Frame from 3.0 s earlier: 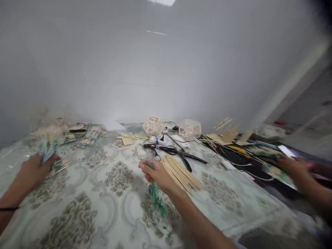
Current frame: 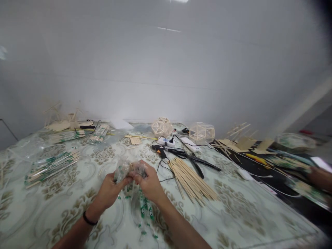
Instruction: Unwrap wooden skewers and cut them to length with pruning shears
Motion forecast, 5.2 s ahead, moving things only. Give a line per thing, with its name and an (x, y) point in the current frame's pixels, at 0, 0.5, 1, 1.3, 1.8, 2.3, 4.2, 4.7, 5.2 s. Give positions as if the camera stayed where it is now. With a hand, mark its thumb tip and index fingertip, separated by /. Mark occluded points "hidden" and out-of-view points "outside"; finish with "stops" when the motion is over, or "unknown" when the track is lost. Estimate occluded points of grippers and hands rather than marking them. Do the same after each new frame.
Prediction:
right hand: (131, 173)/(134, 177) (130, 176)/(134, 180) (129, 178)/(130, 180) (128, 176)/(131, 178) (129, 176)/(130, 178) (131, 173)/(131, 177) (131, 170)/(133, 170) (131, 170)/(133, 167) (130, 171)/(135, 170)

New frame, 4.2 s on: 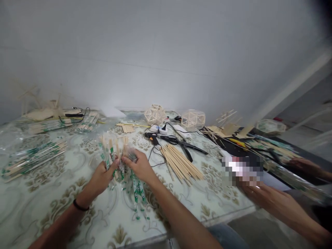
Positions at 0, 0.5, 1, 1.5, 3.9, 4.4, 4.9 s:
bundle of skewers in green-printed wrappers: (130, 177) (129, 177) (130, 179) (128, 182) (122, 182) (125, 172) (126, 172)
bunch of empty green-printed plastic wrappers: hidden (108, 162) (112, 163) (112, 161) (108, 157) (100, 171) (98, 166)
right hand: (122, 158)/(124, 158) (122, 158)/(125, 155) (122, 159)/(126, 157) (125, 152)/(127, 158) (114, 156)/(117, 160) (126, 147)/(125, 152) (119, 153)/(121, 153)

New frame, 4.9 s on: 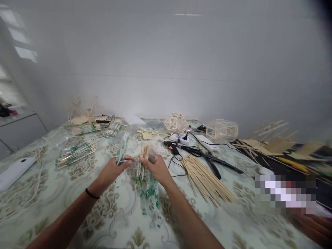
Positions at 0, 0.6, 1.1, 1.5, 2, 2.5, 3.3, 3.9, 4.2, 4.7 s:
bunch of empty green-printed plastic wrappers: (122, 166) (121, 159) (123, 160) (124, 161) (124, 162) (123, 163) (127, 162) (131, 164) stops
right hand: (141, 158)/(142, 158) (138, 161)/(139, 160) (139, 160)/(139, 158) (139, 159)/(139, 159) (139, 159)/(138, 159) (139, 162)/(139, 162) (140, 163)/(141, 165) (144, 164)/(141, 166) (141, 159)/(142, 163) (137, 163)/(137, 165)

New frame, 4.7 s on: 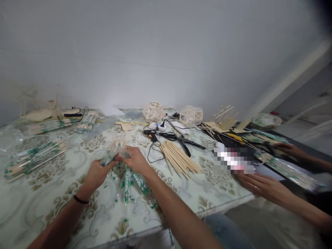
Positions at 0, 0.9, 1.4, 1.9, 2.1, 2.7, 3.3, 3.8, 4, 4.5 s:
bundle of skewers in green-printed wrappers: (128, 173) (127, 173) (126, 174) (126, 174) (126, 175) (126, 174) (127, 175) (129, 175) (127, 174) (130, 167)
bunch of empty green-printed plastic wrappers: (107, 158) (109, 158) (110, 158) (103, 156) (101, 155) (104, 155) (108, 157) (111, 158) (113, 159) (110, 167)
right hand: (115, 157)/(115, 159) (116, 154)/(119, 157) (116, 157)/(118, 159) (115, 155)/(117, 157) (113, 155)/(115, 159) (112, 157)/(114, 157) (115, 155)/(117, 157) (115, 156)/(119, 159) (117, 155)/(121, 158) (126, 142)/(123, 149)

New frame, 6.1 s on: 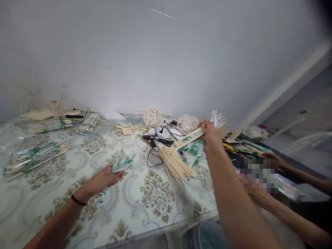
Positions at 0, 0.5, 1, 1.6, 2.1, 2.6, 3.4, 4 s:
bundle of skewers in green-printed wrappers: (196, 138) (193, 146) (190, 153) hidden hidden hidden hidden hidden
bunch of empty green-printed plastic wrappers: hidden (114, 161) (112, 160) (117, 163) (116, 168) (112, 160) (83, 152) (58, 145)
bunch of bare wooden skewers: (176, 165) (176, 165) (176, 165) (176, 165) (176, 165) (173, 164) (175, 157) (181, 146)

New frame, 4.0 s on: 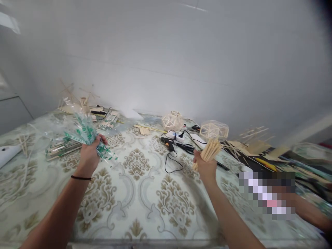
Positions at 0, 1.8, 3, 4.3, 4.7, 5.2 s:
bunch of empty green-printed plastic wrappers: (87, 136) (144, 185) (145, 183) (133, 186) (130, 186) (134, 186)
bunch of bare wooden skewers: (207, 154) (127, 139) stops
left hand: (104, 135)/(100, 137) (151, 201)/(138, 200) (153, 188)/(153, 181) (148, 185)/(146, 178) (146, 181)/(144, 175) (149, 183)/(145, 185)
right hand: (192, 148)/(194, 156) (149, 211)/(130, 172) (164, 144)/(159, 159) (163, 147)/(145, 147) (158, 148)/(149, 140) (142, 157)/(133, 164)

